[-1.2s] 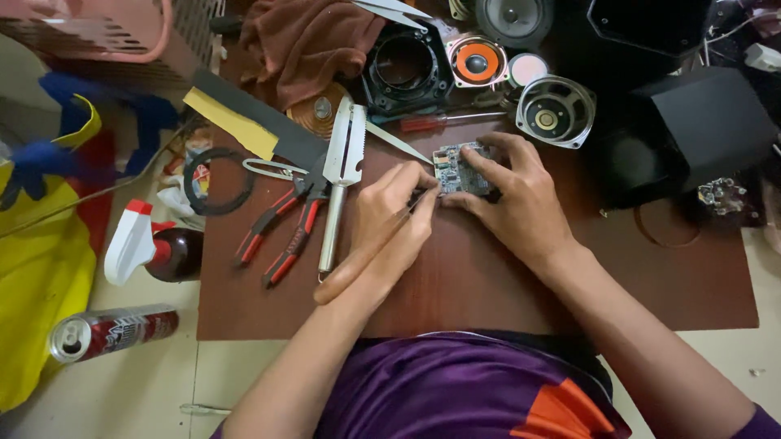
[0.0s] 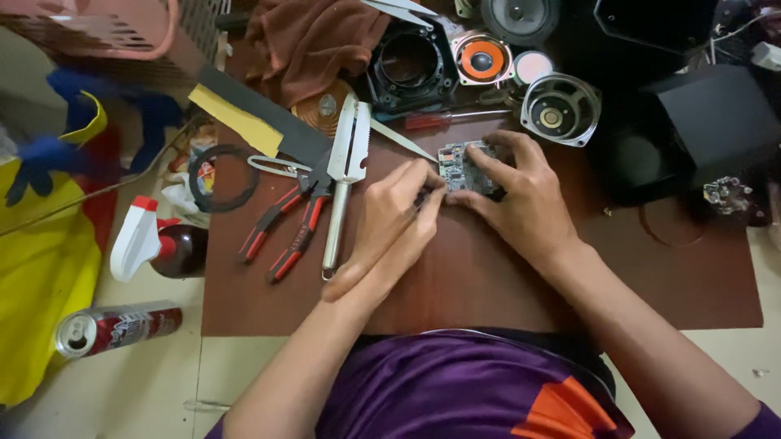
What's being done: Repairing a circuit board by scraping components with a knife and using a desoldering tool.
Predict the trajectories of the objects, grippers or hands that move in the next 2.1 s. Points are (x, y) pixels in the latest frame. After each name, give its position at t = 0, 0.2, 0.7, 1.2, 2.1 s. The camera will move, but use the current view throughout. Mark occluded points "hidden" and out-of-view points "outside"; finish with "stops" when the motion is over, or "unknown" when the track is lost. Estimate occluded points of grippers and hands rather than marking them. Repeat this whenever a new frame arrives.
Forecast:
wooden-handled knife: (372, 250) (370, 245) (397, 254) (403, 264) (402, 269)

